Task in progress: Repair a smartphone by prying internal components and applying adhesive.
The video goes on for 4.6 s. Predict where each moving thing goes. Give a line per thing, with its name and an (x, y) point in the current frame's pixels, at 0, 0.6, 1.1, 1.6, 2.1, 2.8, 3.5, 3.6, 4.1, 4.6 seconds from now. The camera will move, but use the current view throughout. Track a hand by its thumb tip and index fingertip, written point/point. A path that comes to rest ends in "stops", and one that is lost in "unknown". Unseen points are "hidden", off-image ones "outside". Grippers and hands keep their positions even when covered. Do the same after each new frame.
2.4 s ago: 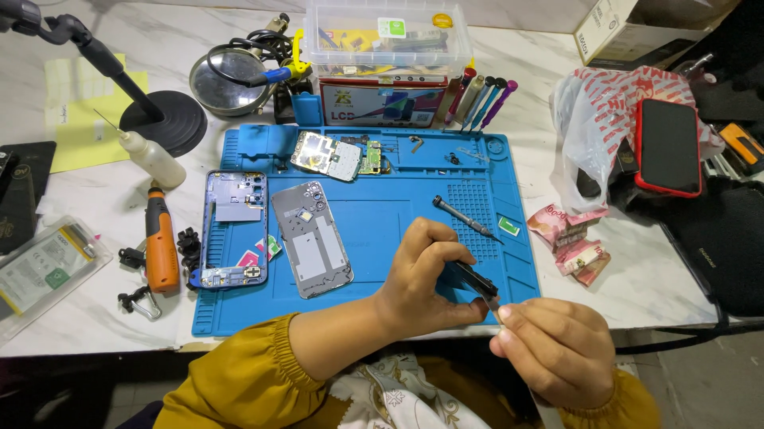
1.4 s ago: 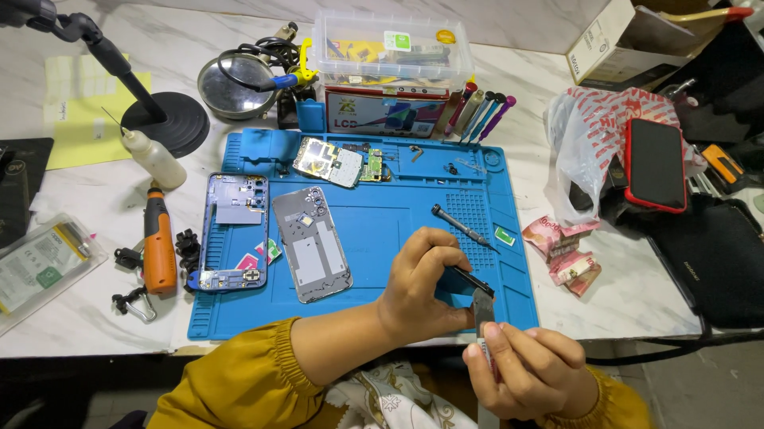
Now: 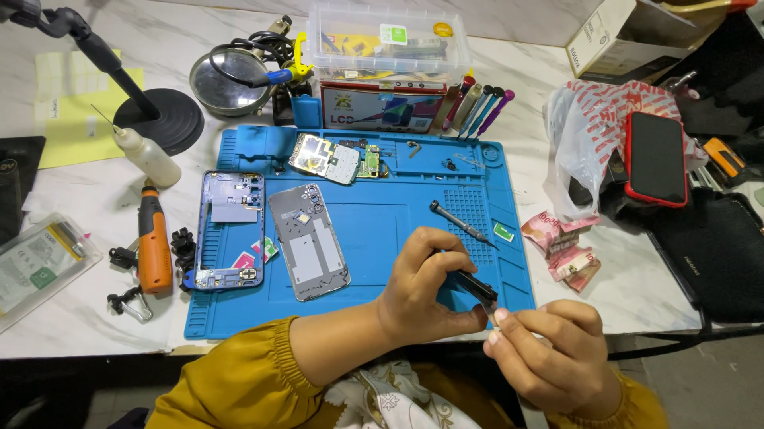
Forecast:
black phone screen panel: (468, 284) (461, 280) (459, 276) (461, 276) (462, 277) (462, 282) (463, 282) (464, 282) (473, 273) (428, 246)
flat metal pry tool: (511, 346) (520, 355) (493, 358) (486, 361) (461, 362) (548, 298) (559, 337) (565, 324) (567, 312) (487, 294)
left hand: (493, 298)/(470, 266) (478, 296)/(471, 257) (476, 294)/(468, 269) (473, 291)/(466, 269) (476, 284)/(465, 267) (483, 293)/(467, 274) (481, 292)/(465, 273) (482, 290)/(467, 273) (474, 286)/(473, 259) (417, 209)/(415, 212)
right hand: (490, 338)/(494, 346) (507, 363)/(515, 357) (477, 348)/(480, 343) (474, 351)/(471, 352) (463, 336)/(435, 338) (501, 297)/(495, 288) (516, 316)/(518, 314) (524, 315)/(523, 310) (526, 300)/(530, 297) (452, 265)/(450, 265)

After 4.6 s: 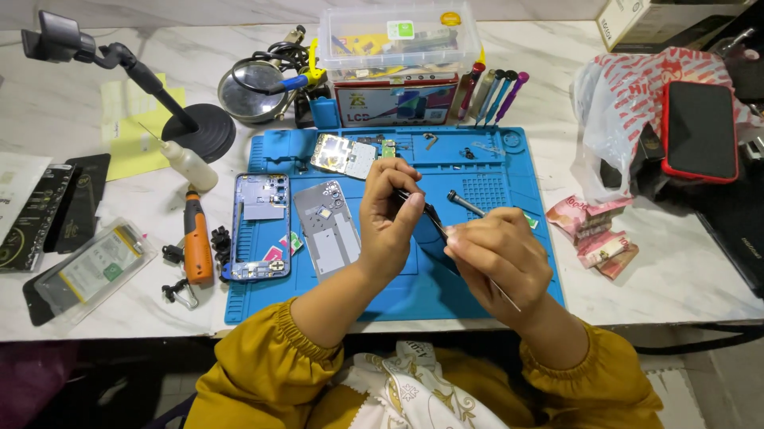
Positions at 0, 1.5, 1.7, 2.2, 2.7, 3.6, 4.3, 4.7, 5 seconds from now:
black phone screen panel: (430, 229) (419, 219) (418, 220) (415, 215) (418, 213) (427, 234) (422, 231) (422, 228) (430, 227)
flat metal pry tool: (483, 272) (472, 296) (483, 284) (459, 292) (460, 292) (493, 273) (472, 282) (480, 284) (478, 287)
left hand: (416, 193)/(417, 197) (429, 219)/(425, 184) (425, 218)/(418, 186) (420, 211)/(415, 182) (432, 211)/(423, 191) (441, 217)/(429, 209) (435, 212)/(426, 207) (436, 214)/(432, 211) (436, 215)/(439, 216)
right hand: (449, 244)/(447, 245) (443, 266)/(435, 263) (446, 260)/(446, 254) (441, 260)/(433, 259) (451, 262)/(428, 265) (461, 250)/(460, 250) (452, 255)/(449, 255) (449, 263)/(455, 255) (445, 261)/(454, 254)

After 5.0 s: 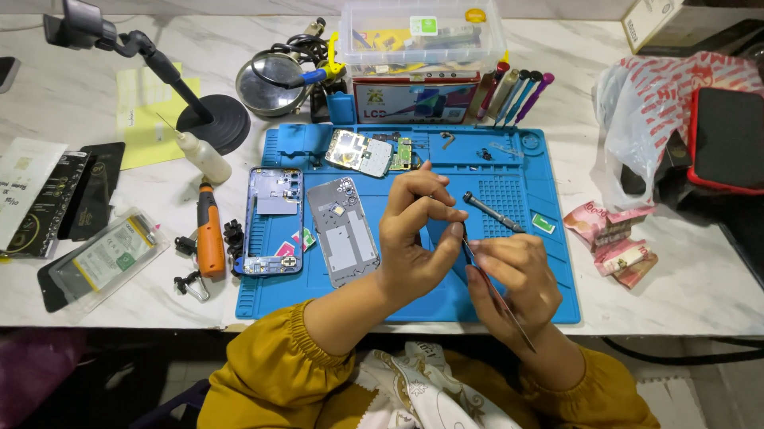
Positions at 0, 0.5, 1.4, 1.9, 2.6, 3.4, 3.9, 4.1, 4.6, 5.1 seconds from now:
black phone screen panel: (451, 232) (454, 235) (461, 226) (459, 227) (437, 234) (425, 213) (438, 206) (434, 208) stops
flat metal pry tool: (498, 296) (520, 284) (534, 250) (534, 241) (497, 289) (468, 217) (463, 179) (460, 183) (455, 195) (449, 177)
left hand: (457, 221)/(460, 221) (456, 217)/(457, 216) (459, 222)/(458, 213) (456, 222)/(457, 212) (444, 213)/(441, 206) (413, 175)/(409, 169) (331, 149)/(315, 132) (176, 148)/(142, 125) (207, 167)/(165, 140) (222, 166)/(196, 160)
right hand: (465, 267)/(474, 261) (473, 253)/(476, 252) (481, 238)/(482, 239) (480, 238)/(481, 240) (466, 257)/(468, 260) (443, 241)/(458, 206) (475, 201)/(456, 189) (466, 203)/(457, 194) (452, 202)/(450, 197) (438, 211)/(443, 197)

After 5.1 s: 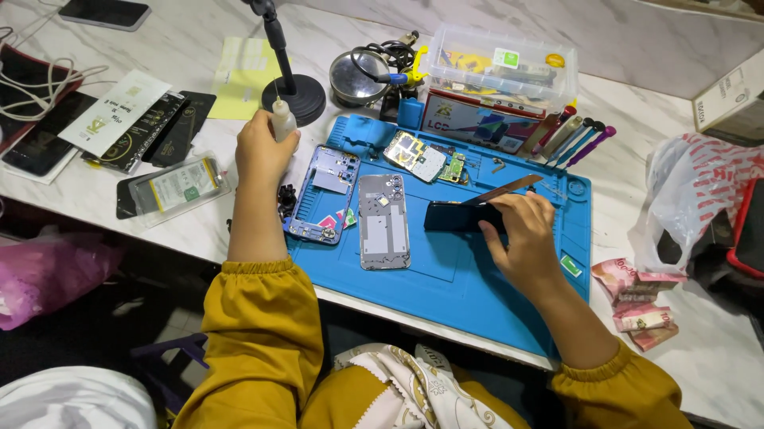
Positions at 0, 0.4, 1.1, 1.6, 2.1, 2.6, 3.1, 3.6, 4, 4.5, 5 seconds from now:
flat metal pry tool: (499, 192) (503, 193) (505, 200) (505, 202) (504, 201) (504, 201) (503, 201) (504, 203) (508, 200) (507, 200) (508, 208)
needle-tip squeeze bottle: (283, 125) (338, 170) (388, 220) (391, 220) (403, 220) (407, 219) (406, 219) (395, 219) (299, 147) (249, 133) (247, 133)
left hand: (296, 134)/(276, 123) (348, 181)/(339, 152) (384, 232)/(396, 202) (384, 225)/(403, 201) (388, 221)/(417, 207) (392, 219)/(424, 207) (389, 216)/(416, 210) (379, 217)/(408, 205) (322, 166)/(303, 133) (262, 149)/(222, 104) (441, 247)/(453, 212)

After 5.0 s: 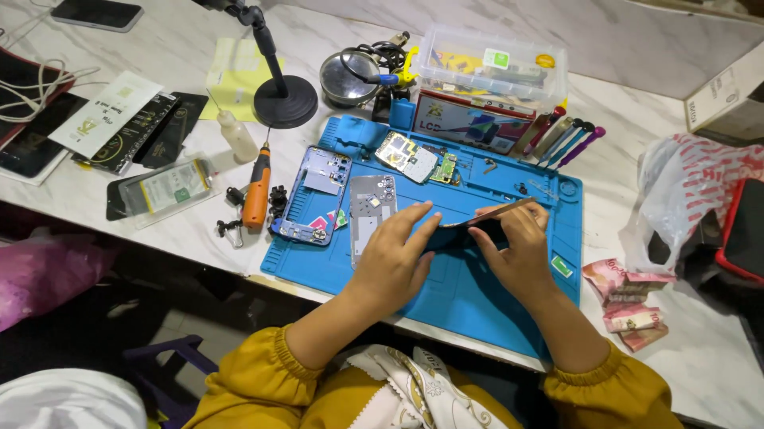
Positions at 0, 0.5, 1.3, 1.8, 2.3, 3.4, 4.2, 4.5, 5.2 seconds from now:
black phone screen panel: (463, 236) (468, 235) (453, 241) (451, 242) (453, 242) (450, 245) (455, 239) stops
flat metal pry tool: (495, 212) (490, 234) (483, 232) (487, 243) (487, 232) (490, 255) (504, 236) (504, 230) (506, 228)
left hand: (428, 251)/(439, 216) (433, 238)/(444, 235) (424, 246)/(442, 236) (423, 249)/(442, 237) (427, 251)/(443, 235) (428, 253)/(444, 241) (430, 243)/(438, 245) stops
right hand: (469, 229)/(478, 220) (470, 233)/(484, 239) (472, 222)/(475, 232) (472, 228)/(468, 235) (468, 228)/(479, 229) (463, 237)/(466, 248) (469, 235)/(482, 238) (470, 233)/(486, 238) (473, 235)/(489, 238)

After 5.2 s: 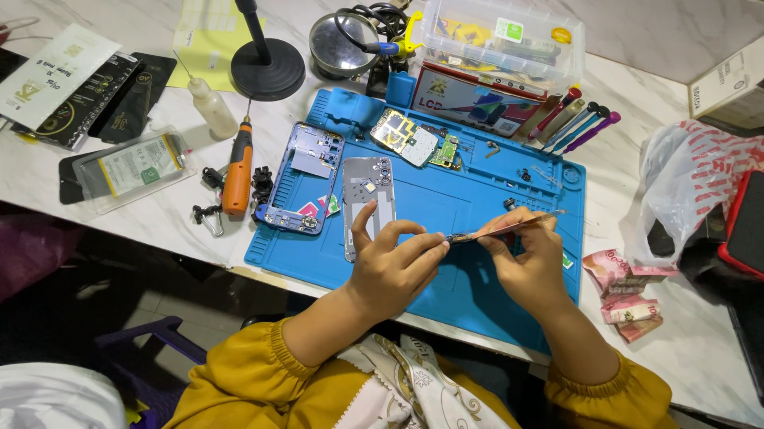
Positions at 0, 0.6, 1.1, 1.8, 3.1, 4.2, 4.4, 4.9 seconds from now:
black phone screen panel: (462, 240) (462, 240) (464, 238) (462, 234) (464, 228) (454, 224) stops
flat metal pry tool: (514, 225) (514, 225) (500, 251) (486, 238) (499, 180) (486, 174) stops
left hand: (440, 246)/(444, 249) (441, 247)/(446, 250) (444, 241)/(445, 246) (449, 228)/(441, 237) (507, 190)/(498, 184) (493, 182)/(474, 181) (494, 182)/(472, 181) (490, 185)/(466, 181)
right hand: (478, 231)/(495, 235) (478, 232)/(495, 237) (486, 226)/(487, 239) (489, 217)/(479, 228) (476, 199)/(481, 202) (469, 198)/(479, 209) stops

